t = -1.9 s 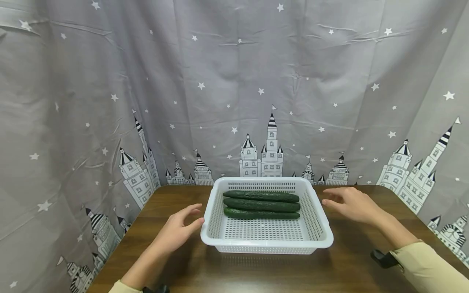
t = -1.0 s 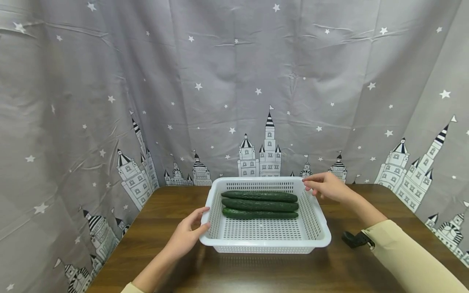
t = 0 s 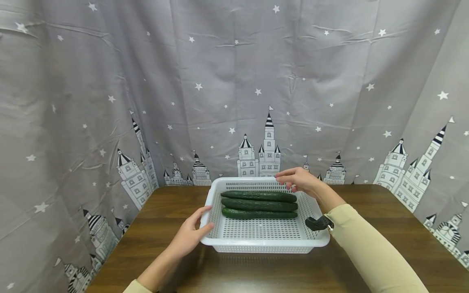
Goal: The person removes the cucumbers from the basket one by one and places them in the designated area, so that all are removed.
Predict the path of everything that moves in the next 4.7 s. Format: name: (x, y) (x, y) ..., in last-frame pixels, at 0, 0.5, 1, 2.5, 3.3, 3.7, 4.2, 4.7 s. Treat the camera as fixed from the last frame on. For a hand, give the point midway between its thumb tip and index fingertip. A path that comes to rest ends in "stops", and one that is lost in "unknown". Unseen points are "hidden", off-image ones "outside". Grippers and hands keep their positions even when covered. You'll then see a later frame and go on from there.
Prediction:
right hand: (267, 177) (259, 182) (255, 189) (255, 204) stops

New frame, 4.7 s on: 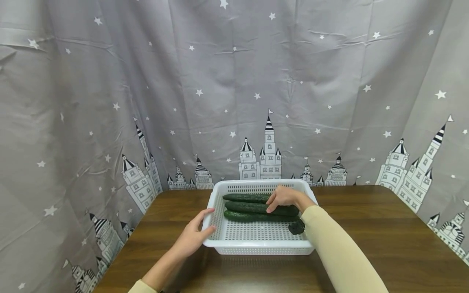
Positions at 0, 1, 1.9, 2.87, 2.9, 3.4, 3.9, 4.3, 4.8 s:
long dark green cucumber: (262, 208) (262, 207) (263, 199) (287, 176) (289, 176) (318, 175) (335, 179) (345, 185) (353, 191)
right hand: (258, 208) (258, 206) (262, 199) (283, 178) (285, 178) (312, 176) (328, 183) (337, 188) (345, 196)

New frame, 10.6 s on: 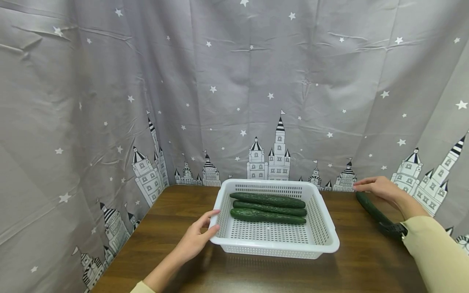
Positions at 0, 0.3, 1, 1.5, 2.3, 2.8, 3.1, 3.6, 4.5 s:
right hand: (343, 186) (333, 183) (309, 178) (293, 177) (274, 183) (270, 190) (270, 194) (271, 197) (270, 199)

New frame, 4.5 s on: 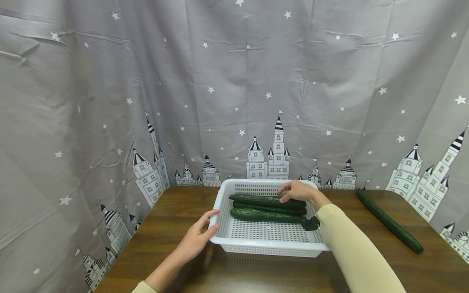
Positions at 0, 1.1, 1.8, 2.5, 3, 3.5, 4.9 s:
dark green cucumber with a pointed tip: (267, 201) (269, 202) (269, 202) (270, 201) (269, 197) (272, 189) (301, 171)
right hand: (270, 198) (268, 201) (267, 202) (268, 201) (267, 197) (270, 189) (298, 173)

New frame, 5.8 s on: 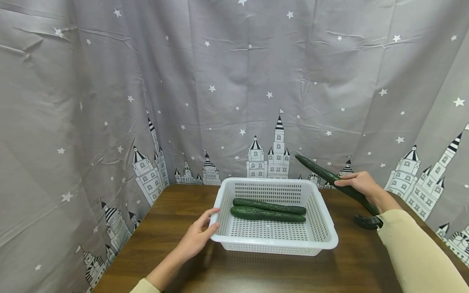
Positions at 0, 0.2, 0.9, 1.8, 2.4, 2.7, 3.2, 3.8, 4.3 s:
dark green cucumber with a pointed tip: (338, 182) (344, 186) (358, 194) (367, 205) (367, 214) (366, 214) (368, 213) stops
right hand: (327, 179) (333, 182) (350, 192) (361, 203) (358, 213) (360, 216) (363, 217) (364, 212) (365, 211)

